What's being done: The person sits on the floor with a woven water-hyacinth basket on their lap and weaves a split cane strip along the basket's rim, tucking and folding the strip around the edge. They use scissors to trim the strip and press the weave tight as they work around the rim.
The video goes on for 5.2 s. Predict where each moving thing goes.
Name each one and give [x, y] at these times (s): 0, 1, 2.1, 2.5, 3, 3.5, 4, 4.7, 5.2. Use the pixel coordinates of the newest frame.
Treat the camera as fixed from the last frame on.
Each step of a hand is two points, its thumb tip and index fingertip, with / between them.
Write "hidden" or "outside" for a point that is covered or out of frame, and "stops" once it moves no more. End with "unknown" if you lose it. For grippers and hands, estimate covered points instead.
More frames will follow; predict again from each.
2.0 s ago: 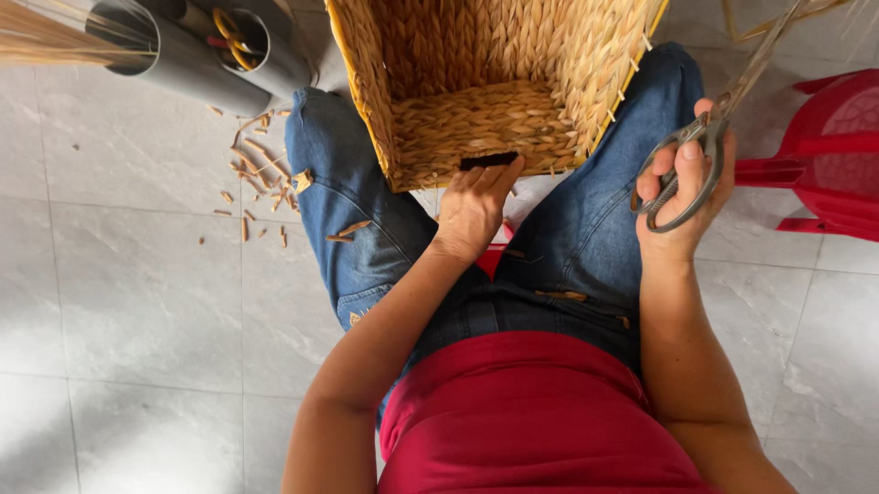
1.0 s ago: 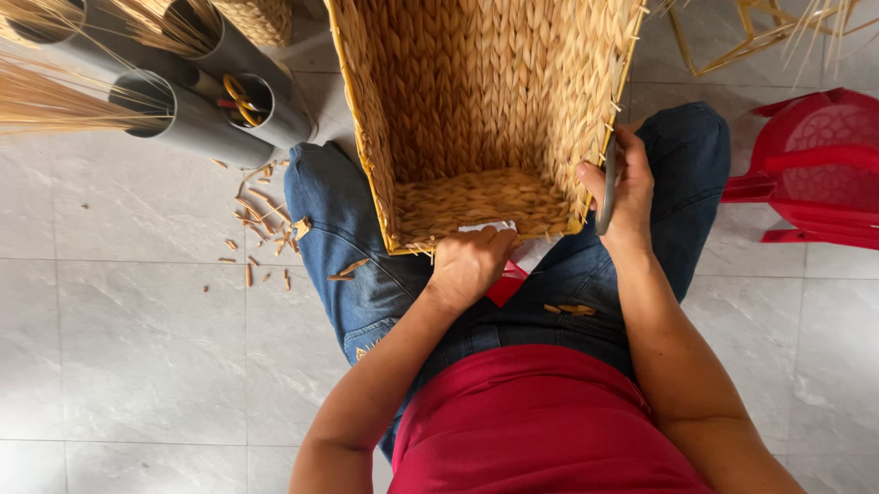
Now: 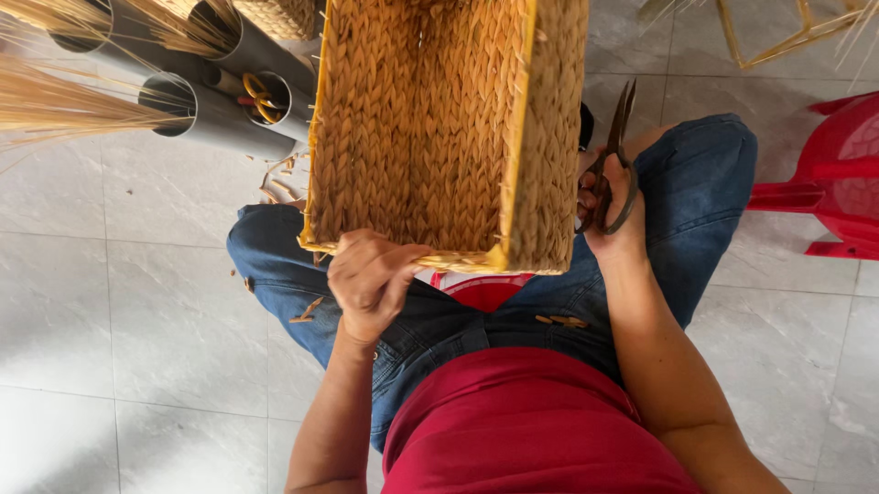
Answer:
woven water-hyacinth basket: [446, 130] [420, 206] [437, 160] [460, 149] [483, 130] [480, 127] [441, 157] [441, 148] [441, 148]
large metal scissors: [613, 154] [705, 89] [656, 108] [664, 116] [691, 130] [718, 127] [422, 227] [347, 250] [414, 160]
left hand: [426, 261]/[420, 247] [271, 234]/[280, 222] [273, 240]/[274, 213] [277, 233]/[268, 198] [265, 184]/[278, 157] [252, 234]/[240, 200] [248, 247]/[246, 245] [174, 221]/[182, 223] [209, 144]/[207, 129]
right hand: [615, 158]/[600, 152] [671, 110]/[653, 74] [658, 103]/[636, 80] [675, 101]/[662, 64] [681, 113]/[693, 67] [679, 109]/[707, 76] [445, 268]/[423, 213] [379, 291]/[340, 233] [432, 215]/[418, 142]

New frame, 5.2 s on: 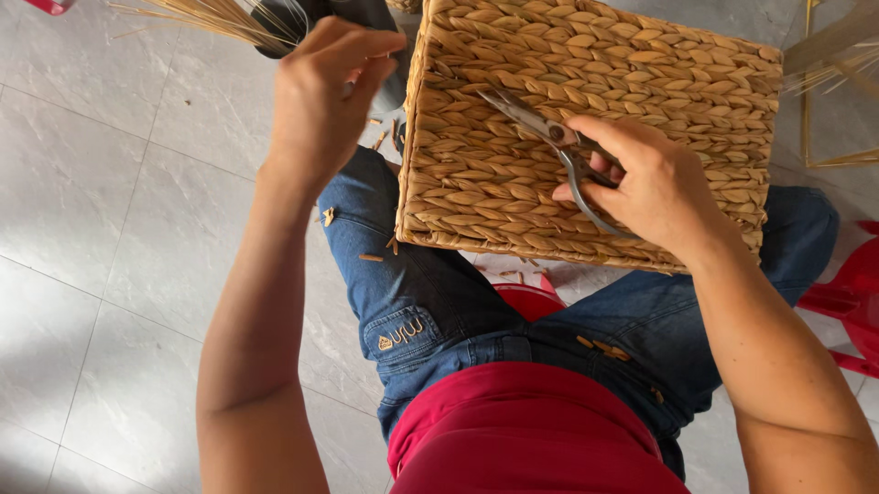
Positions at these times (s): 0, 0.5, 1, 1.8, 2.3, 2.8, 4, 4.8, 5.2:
woven water-hyacinth basket: [591, 133] [592, 133] [592, 137] [578, 134] [580, 148] [585, 177] [621, 114] stops
large metal scissors: [560, 137] [528, 113] [512, 111] [832, 140] [822, 170] [840, 198] [827, 198] [595, 177] [567, 163]
left hand: [389, 57]/[397, 41] [429, 60]/[418, 61] [418, 56]/[417, 54] [376, 90]/[370, 68] [443, 133]/[423, 73] [442, 208]/[412, 139] [419, 156]/[393, 117] [487, 127]/[486, 117] [488, 117]/[484, 110]
right hand: [556, 195]/[572, 121] [535, 169]/[538, 94] [528, 156]/[512, 86] [792, 152]/[825, 128] [813, 163]/[815, 153] [834, 186]/[847, 171] [764, 216]/[837, 180] [594, 214]/[607, 159] [582, 198]/[576, 140]

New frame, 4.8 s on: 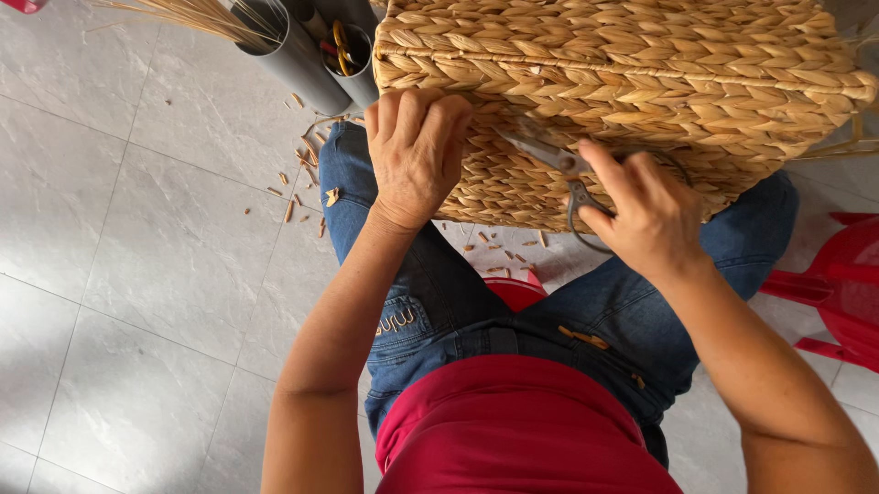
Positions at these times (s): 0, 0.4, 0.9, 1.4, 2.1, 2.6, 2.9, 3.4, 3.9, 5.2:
woven water-hyacinth basket: [604, 107] [602, 107] [563, 119] [578, 117] [542, 120] [586, 125] [581, 151] [585, 205] [576, 200] [578, 203]
large metal scissors: [574, 165] [547, 151] [791, 198] [782, 199] [826, 195] [814, 189] [809, 214] [830, 260] outside [677, 199]
left hand: [466, 113]/[464, 102] [467, 104]/[462, 96] [360, 126]/[346, 111] [486, 76]/[482, 69] [351, 133]/[341, 109] [348, 154]/[374, 112] [386, 197]/[379, 150] [377, 273]/[382, 279] [385, 270]/[390, 283] [387, 285]/[388, 284]
right hand: [575, 202]/[585, 145] [563, 186]/[554, 126] [737, 207]/[777, 188] [734, 206]/[772, 187] [790, 187]/[828, 178] [805, 191]/[801, 175] [797, 232]/[792, 197] [752, 265]/[782, 240] [853, 248]/[869, 242] [720, 231]/[679, 172]

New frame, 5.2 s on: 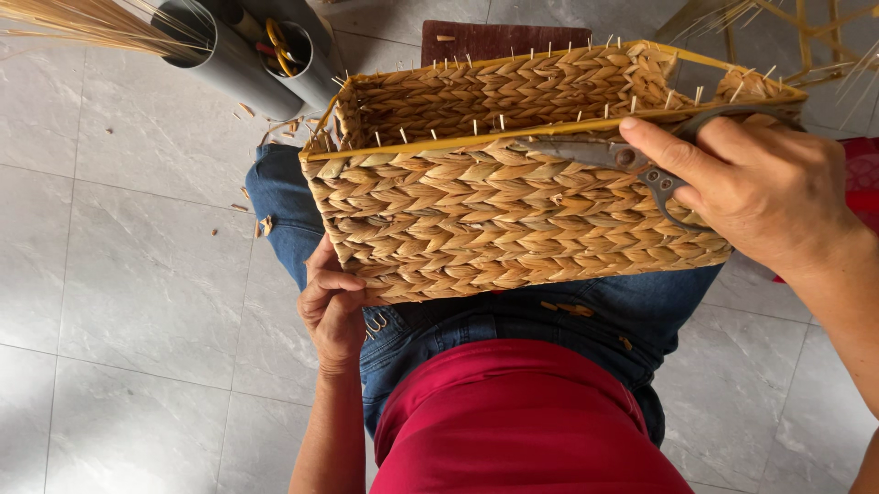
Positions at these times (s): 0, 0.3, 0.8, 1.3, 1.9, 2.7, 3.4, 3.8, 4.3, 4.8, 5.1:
woven water-hyacinth basket: [543, 176] [541, 178] [559, 180] [566, 117] [509, 83] [514, 72] [499, 77] [499, 77] [504, 75] [505, 72] [512, 67]
large metal scissors: [635, 159] [633, 183] [865, 142] outside [745, 130] [741, 47] [695, 42] [698, 45] [698, 45] [699, 39] [705, 33]
left hand: [359, 290]/[358, 290] [355, 299]/[357, 289] [306, 255]/[290, 214] [320, 277]/[290, 182] [362, 187]/[348, 178] [592, 101]/[607, 38] [639, 58]/outside [641, 24]/outside [631, 19]/outside [640, 24]/outside [653, 6]/outside
right hand: [682, 185]/[631, 132] [667, 207]/[634, 155] [801, 163]/[861, 129] [869, 182]/outside [712, 127]/[728, 112] [709, 48]/[737, 13] [659, 64]/[685, 19] [658, 69]/[684, 23] [661, 66]/[685, 18] [663, 64]/[685, 14] [664, 56]/[683, 10]

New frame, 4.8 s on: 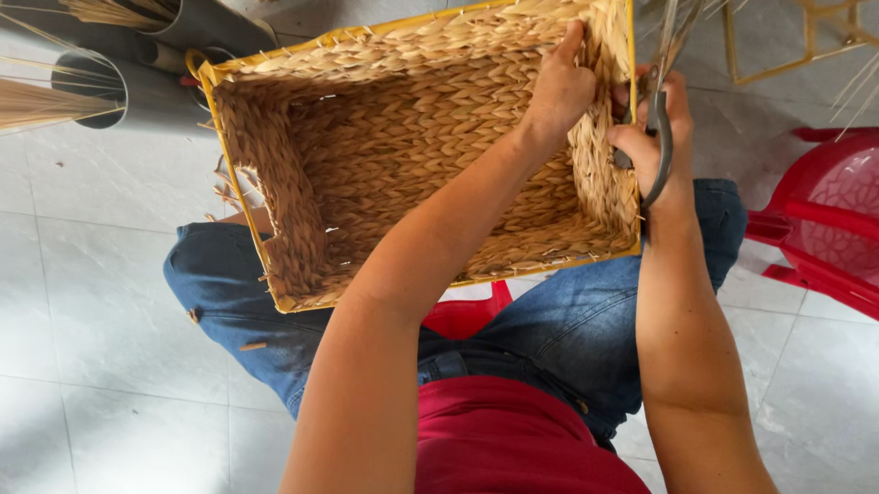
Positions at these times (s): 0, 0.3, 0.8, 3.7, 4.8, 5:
woven water-hyacinth basket: [431, 151] [438, 150] [432, 155] [435, 170] stops
large metal scissors: [655, 96] [664, 92] [664, 85] outside stops
long pale hyacinth strip: hidden hidden hidden hidden [513, 217] [585, 230]
left hand: [587, 77]/[583, 15] [598, 64]/[588, 9] [452, 170]/[462, 124] [146, 45]/[149, 26] [419, 370]/[428, 319] [426, 356]/[430, 320]
right hand: [612, 131]/[636, 73] [610, 127]/[631, 74] [630, 104]/[648, 79] unknown

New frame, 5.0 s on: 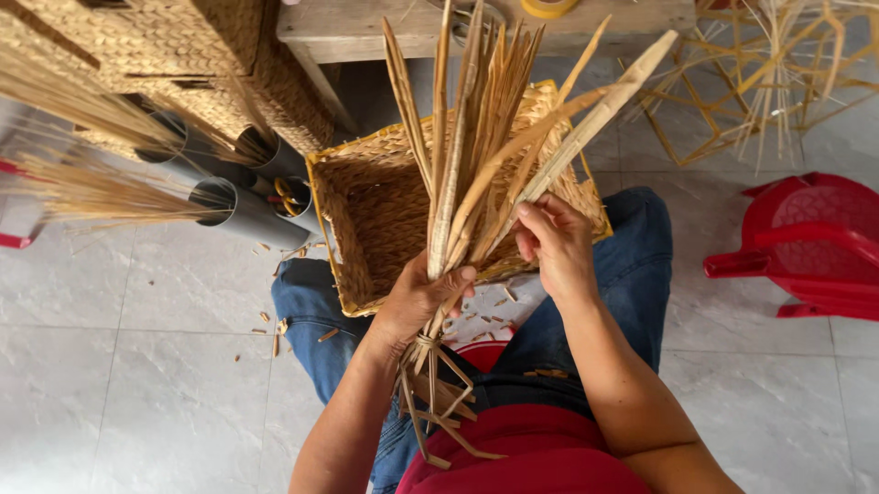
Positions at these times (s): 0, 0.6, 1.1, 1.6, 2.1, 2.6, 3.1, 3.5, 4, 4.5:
tied bundle of dried strips: [460, 226] [463, 227] [369, 144] [433, 245] [442, 242] [442, 242] [425, 242] [439, 214] [448, 245] [457, 254]
long pale hyacinth strip: [556, 167] [608, 186] [730, 212] [731, 240] [709, 240] [718, 245] [708, 240] [687, 243] [700, 247] [693, 271]
short bent hyacinth strip: hidden hidden [491, 283] [491, 283] [556, 278] [420, 217] [462, 244] [475, 241] stops
left hand: [472, 269]/[472, 262] [484, 263]/[483, 259] [380, 200]/[371, 180] [428, 262]/[429, 240] [542, 292]/[545, 267] [426, 220]/[436, 204] [422, 251]/[419, 225] [451, 222]/[452, 218] [430, 261]/[444, 234] [331, 243]/[343, 236]
right hand: [522, 205]/[519, 217] [587, 201]/[583, 198] [847, 222]/[829, 222] [861, 249]/[834, 249] [828, 243]/[809, 242] [843, 256]/[827, 250] [827, 249]/[807, 247] [804, 243]/[785, 240] [814, 250]/[793, 249] [698, 246]/[688, 247]

